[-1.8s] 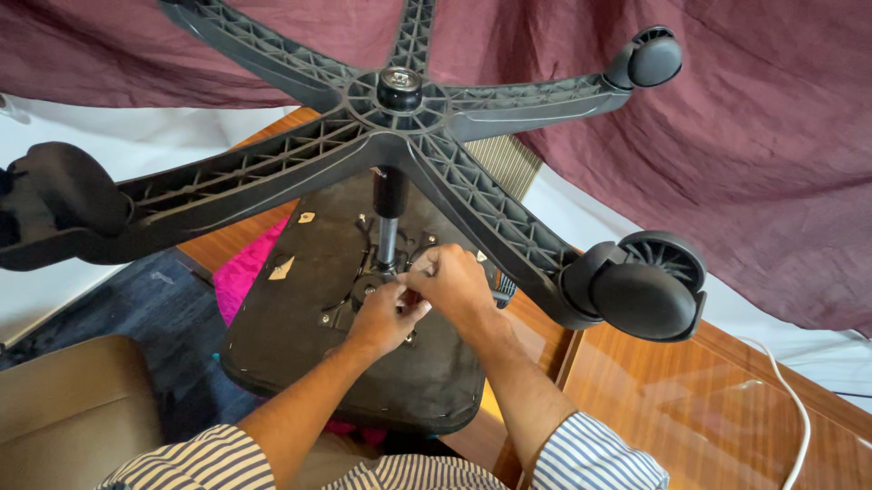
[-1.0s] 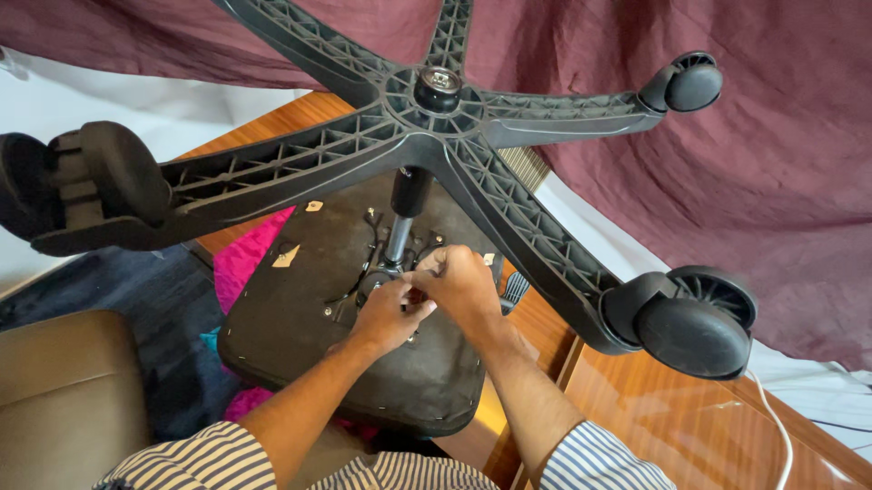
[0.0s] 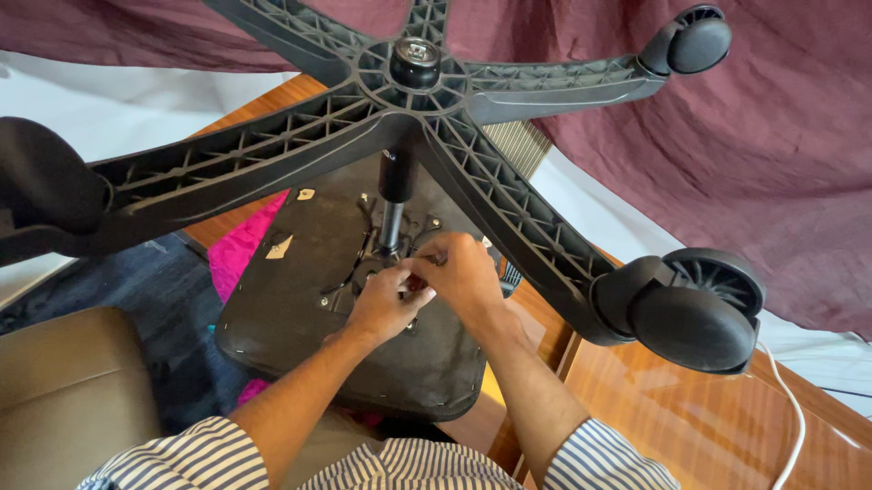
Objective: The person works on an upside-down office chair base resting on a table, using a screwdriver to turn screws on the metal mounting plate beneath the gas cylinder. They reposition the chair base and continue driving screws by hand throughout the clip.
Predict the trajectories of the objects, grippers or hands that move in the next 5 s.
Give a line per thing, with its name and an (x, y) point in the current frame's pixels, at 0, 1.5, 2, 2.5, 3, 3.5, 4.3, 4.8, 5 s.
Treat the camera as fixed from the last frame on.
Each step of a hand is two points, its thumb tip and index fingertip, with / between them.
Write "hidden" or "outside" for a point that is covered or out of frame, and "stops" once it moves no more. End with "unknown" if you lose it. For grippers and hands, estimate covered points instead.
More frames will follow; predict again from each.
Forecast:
left hand: (432, 293)/(420, 284) (422, 292)/(419, 280) (423, 292)/(414, 280) (423, 295)/(413, 288) (417, 289)/(411, 274) (414, 285)/(417, 268) (417, 283)/(406, 260) (416, 287)/(408, 276) (417, 288)/(408, 274)
right hand: (413, 266)/(419, 259) (410, 268)/(415, 253) (410, 267)/(414, 252) (411, 266)/(407, 256) (407, 268)/(404, 252) (398, 266)/(398, 251) (404, 263)/(417, 253) stops

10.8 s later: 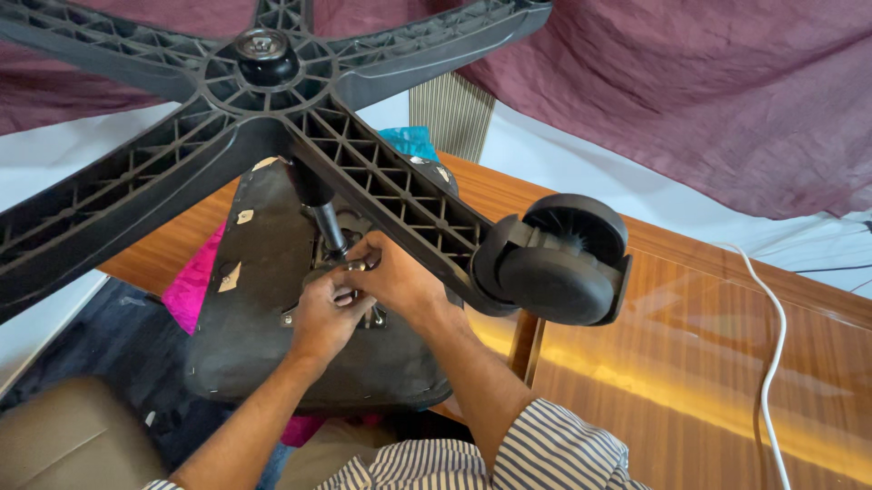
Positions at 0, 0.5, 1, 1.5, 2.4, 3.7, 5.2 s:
left hand: (376, 294)/(369, 281) (376, 297)/(368, 285) (374, 298)/(366, 288) (371, 299)/(360, 277) (373, 302)/(359, 277) (367, 289)/(353, 269) (372, 294)/(351, 264)
right hand: (340, 280)/(357, 262) (339, 285)/(356, 266) (335, 287)/(354, 267) (336, 281)/(347, 260) (336, 279)/(344, 262) (335, 281)/(355, 267) (345, 280)/(340, 268)

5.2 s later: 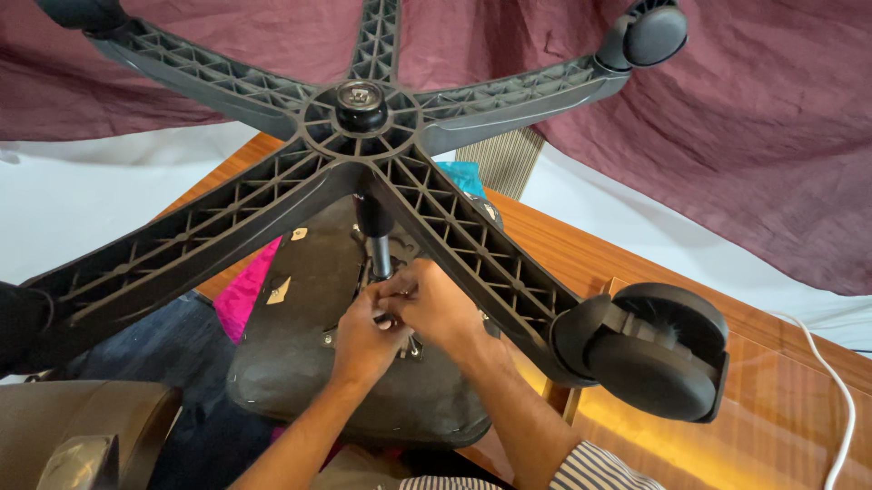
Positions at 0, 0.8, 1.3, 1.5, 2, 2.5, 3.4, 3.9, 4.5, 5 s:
left hand: (411, 321)/(392, 288) (415, 320)/(402, 302) (413, 324)/(400, 301) (414, 322)/(401, 302) (416, 322)/(404, 300) (412, 325)/(400, 303) (417, 328)/(406, 302) (419, 321)/(405, 301) (419, 318)/(412, 296) (426, 316)/(415, 293)
right hand: (389, 307)/(385, 294) (388, 306)/(388, 292) (390, 308)/(388, 294) (391, 308)/(388, 295) (389, 311)/(390, 294) (388, 312)/(389, 298) (392, 318)/(396, 301) (388, 305)/(416, 296) (403, 308)/(399, 291) (401, 299)/(404, 283)

